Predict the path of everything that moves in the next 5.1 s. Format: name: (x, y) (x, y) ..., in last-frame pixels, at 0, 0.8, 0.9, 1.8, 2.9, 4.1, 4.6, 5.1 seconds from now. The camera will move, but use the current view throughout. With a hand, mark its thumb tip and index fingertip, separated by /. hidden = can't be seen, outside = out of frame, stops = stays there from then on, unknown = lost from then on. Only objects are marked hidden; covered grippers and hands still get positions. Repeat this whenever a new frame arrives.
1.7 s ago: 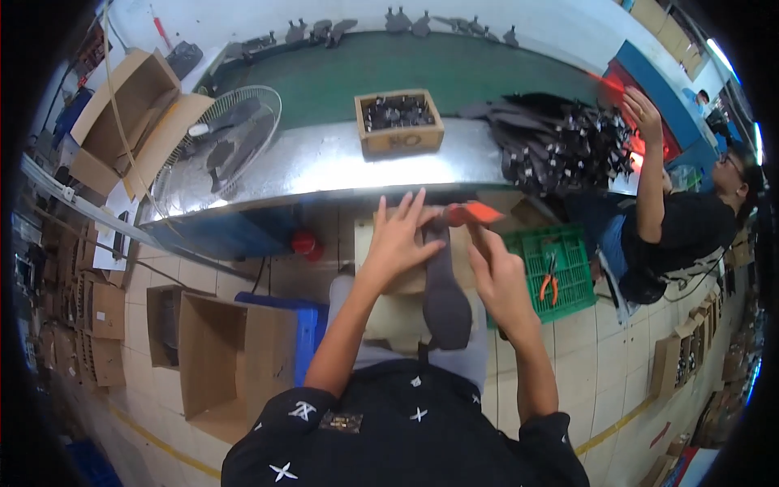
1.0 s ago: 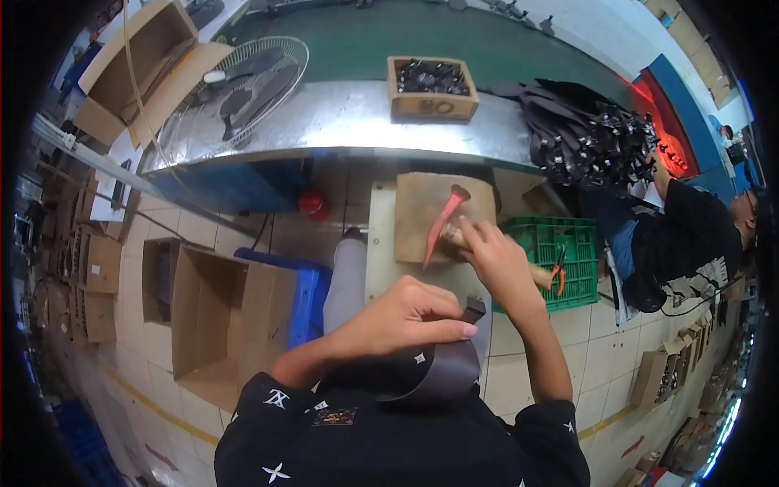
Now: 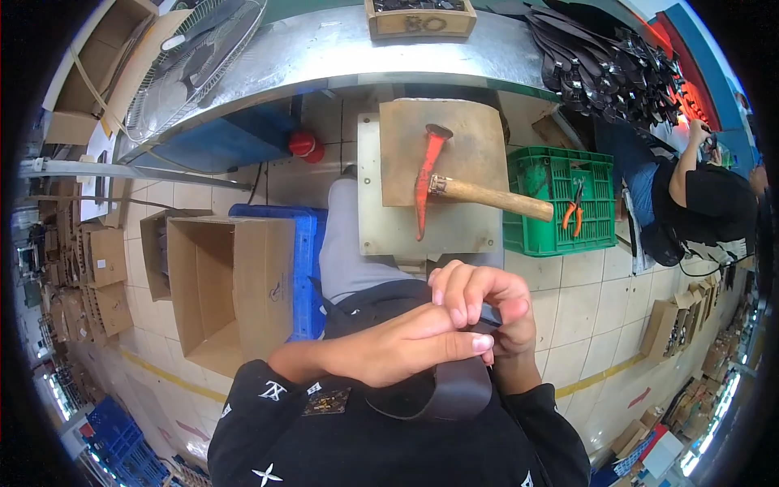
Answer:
red-headed hammer with wooden handle: (460, 190) (460, 190) (460, 190) (460, 190) (556, 185) (604, 237) (555, 203) (529, 129)
dark high-heel shoe sole: (456, 384) (194, 68) (200, 24) stops
dark high-heel shoe sole: hidden hidden (612, 24) (382, 103) (449, 167) (449, 167) (449, 167) (439, 177)
small black heel tip with pin: hidden hidden hidden hidden hidden (515, 244) (492, 228) (475, 129)
left hand: (480, 340)/(493, 348) (100, 130)/(119, 109) (130, 109)/(110, 145) (441, 86)/outside outside (486, 251)/(501, 207) (484, 239)/(479, 161) (437, 100)/(423, 72)
right hand: (536, 306)/(472, 325) (639, 67)/(637, 65) (617, 29)/(635, 37) (497, 173)/(535, 97) (536, 191)/(532, 183) (518, 248)/(520, 222) (504, 238)/(496, 210) (488, 142)/(488, 135)

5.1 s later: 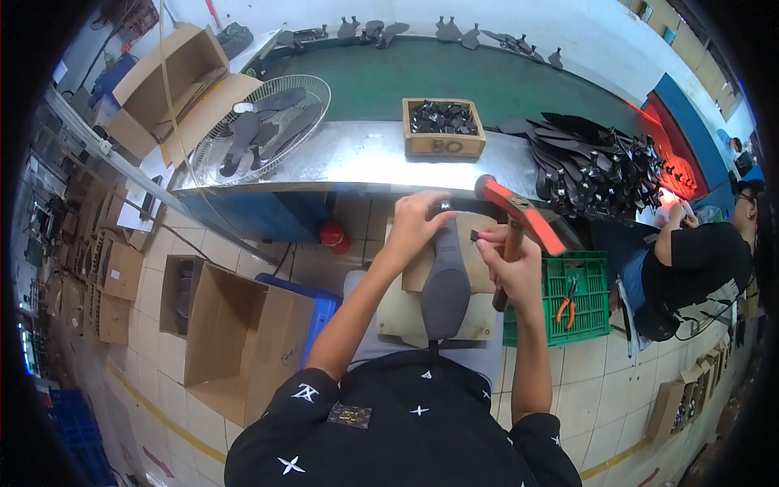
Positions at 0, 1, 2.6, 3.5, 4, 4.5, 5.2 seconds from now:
red-headed hammer with wooden handle: (515, 234) (471, 230) (535, 252) (461, 285) stops
dark high-heel shoe sole: (447, 274) (449, 298) (450, 305) (434, 420) (373, 325) (266, 109) (260, 109)
dark high-heel shoe sole: hidden hidden hidden hidden hidden (619, 141) (402, 283)
small black heel tip with pin: (475, 235) hidden hidden (479, 387) hidden hidden hidden
left hand: (450, 212)/(442, 189) (456, 238)/(456, 222) (452, 252)/(456, 231) (459, 409)/(462, 413) (360, 241)/(359, 244) (225, 158)/(219, 152) (424, 256)/(397, 197)
right hand: (483, 244)/(484, 239) (468, 240)/(470, 223) (515, 272)/(519, 257) (477, 399)/(472, 376) (504, 255)/(507, 231) (630, 135)/(639, 142) (476, 315)/(501, 270)

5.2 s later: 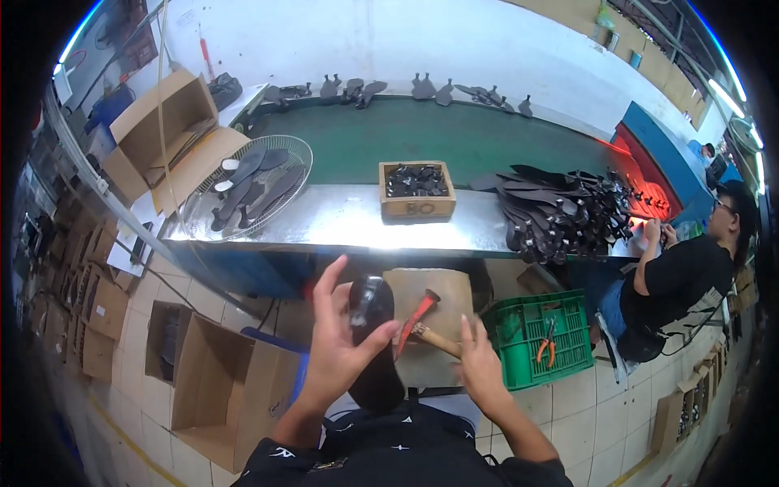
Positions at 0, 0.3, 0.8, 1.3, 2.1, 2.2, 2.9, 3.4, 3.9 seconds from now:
red-headed hammer with wooden handle: (435, 338) (501, 381) (533, 379) (554, 331) (506, 298) (487, 277) (442, 274) (433, 284) (463, 298)
dark high-heel shoe sole: (374, 341) (415, 323) (418, 331) (418, 331) (418, 331) (418, 331) (420, 343) stops
small black heel tip with pin: hidden hidden hidden (468, 267) (452, 314) (448, 289) hidden hidden (429, 290)
left hand: (392, 316)/(366, 265) (428, 276)/(415, 253) (407, 183)/(408, 176) (466, 263)/(461, 245) (428, 314)/(416, 281) (425, 286)/(413, 260) (429, 294)/(427, 283) stops
right hand: (451, 364)/(471, 320) (496, 406)/(499, 391) (513, 379)/(508, 378) (516, 330)/(510, 310) (457, 326)/(462, 309) (453, 300)/(456, 287) (437, 291)/(438, 278) (439, 298)/(438, 284) (462, 328)/(466, 301)

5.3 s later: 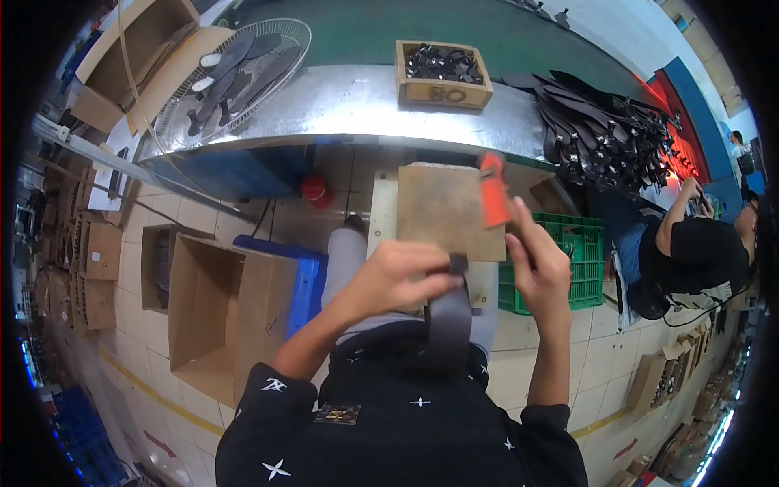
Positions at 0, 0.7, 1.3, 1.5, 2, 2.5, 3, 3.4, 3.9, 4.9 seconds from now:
red-headed hammer with wooden handle: (504, 209) (465, 237) (465, 237) (465, 237) (465, 237) (465, 237) (465, 237) (530, 297) (535, 309) (602, 285)
dark high-heel shoe sole: (449, 326) (447, 408) (296, 218) (193, 87) (217, 71) stops
dark high-heel shoe sole: hidden hidden hidden hidden hidden hidden (414, 235) (461, 244) stops
small black heel tip with pin: (458, 262) (491, 352) hidden hidden hidden hidden hidden hidden hidden hidden
left hand: (447, 277)/(452, 261) (478, 377)/(490, 382) (264, 145)/(273, 120) (114, 108)/(120, 107) (250, 90)/(244, 77) (401, 143)/(386, 102) (426, 196)/(327, 119) (467, 182)/(460, 157) (431, 64)/(422, 57) (502, 297)/(520, 271)
right hand: (510, 243)/(511, 214) (512, 364)/(470, 340) (602, 194)/(591, 195) (666, 135)/(667, 137) (631, 91)/(647, 73) (601, 62)/(605, 42) (475, 250)/(502, 202) (532, 310)/(540, 295) (524, 312)/(522, 303) (525, 301)/(531, 286)

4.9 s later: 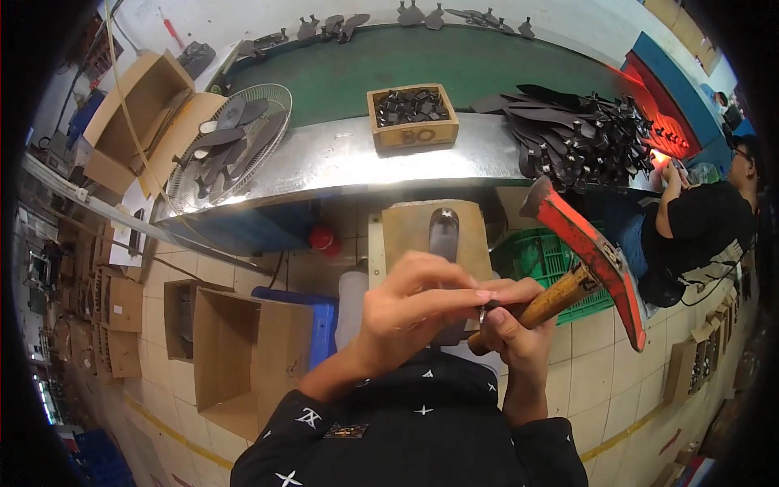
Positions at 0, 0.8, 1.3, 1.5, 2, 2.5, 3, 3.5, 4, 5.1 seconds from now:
red-headed hammer with wooden handle: (572, 286) (461, 210) (456, 215) (451, 222) (491, 228) (474, 236) (604, 279) (452, 251) (452, 260) (452, 260)
dark high-heel shoe sole: (443, 253) (445, 287) (447, 293) (448, 294) (446, 293) (446, 296) (449, 295) (451, 376) (444, 406) (367, 307)
small black heel tip with pin: (489, 307) (445, 228) (444, 228) (444, 227) (443, 227) (445, 229) (447, 230) (453, 313) (465, 347) hidden
left hand: (470, 313)/(477, 287) (444, 237)/(437, 225) (443, 239)/(438, 225) (449, 243)/(443, 223) (442, 239)/(446, 224) (446, 244)/(447, 220) (446, 254)/(447, 213) (445, 337)/(447, 331) (458, 364)/(472, 386) (311, 234)/(333, 236)
right hand: (492, 313)/(496, 298) (458, 228)/(453, 215) (455, 233)/(454, 217) (459, 240)/(455, 223) (486, 280)/(491, 244) (486, 283)/(494, 243) (538, 300)/(541, 263) (478, 271)/(470, 241) (498, 335)/(439, 347) (522, 225)/(507, 211)

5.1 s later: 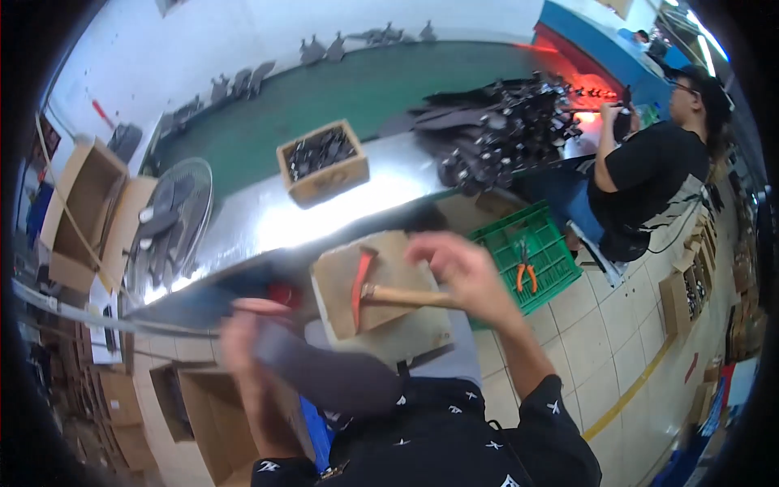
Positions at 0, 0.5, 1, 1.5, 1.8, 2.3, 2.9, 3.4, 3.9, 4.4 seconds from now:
red-headed hammer with wooden handle: (386, 295) (386, 295) (386, 295) (459, 303) (517, 345) (486, 307) (494, 290) (484, 254) (499, 299) (465, 284)
dark high-heel shoe sole: (319, 365) (146, 247) stops
dark high-heel shoe sole: hidden (520, 87) (294, 234) (374, 307) (382, 317) stops
small black heel tip with pin: hidden hidden hidden hidden hidden hidden hidden (356, 223) (411, 331) (401, 327)
left hand: (246, 316)/(268, 309) (140, 300)/(124, 311) (353, 254)/(293, 202) (361, 273)/(323, 237) (305, 169)/(305, 162) (319, 156)/(319, 151) (316, 154)/(311, 151) (358, 239)/(351, 232) (404, 346)/(397, 337) (400, 342)/(386, 338)
right hand: (440, 253)/(425, 241) (531, 71)/(546, 73) (348, 230)/(329, 213) (485, 325)/(481, 300) (496, 356)/(495, 347) (466, 323)/(463, 313) (467, 306)/(460, 293) (437, 280)/(433, 243) (425, 337)/(418, 321) (414, 333)/(409, 323)

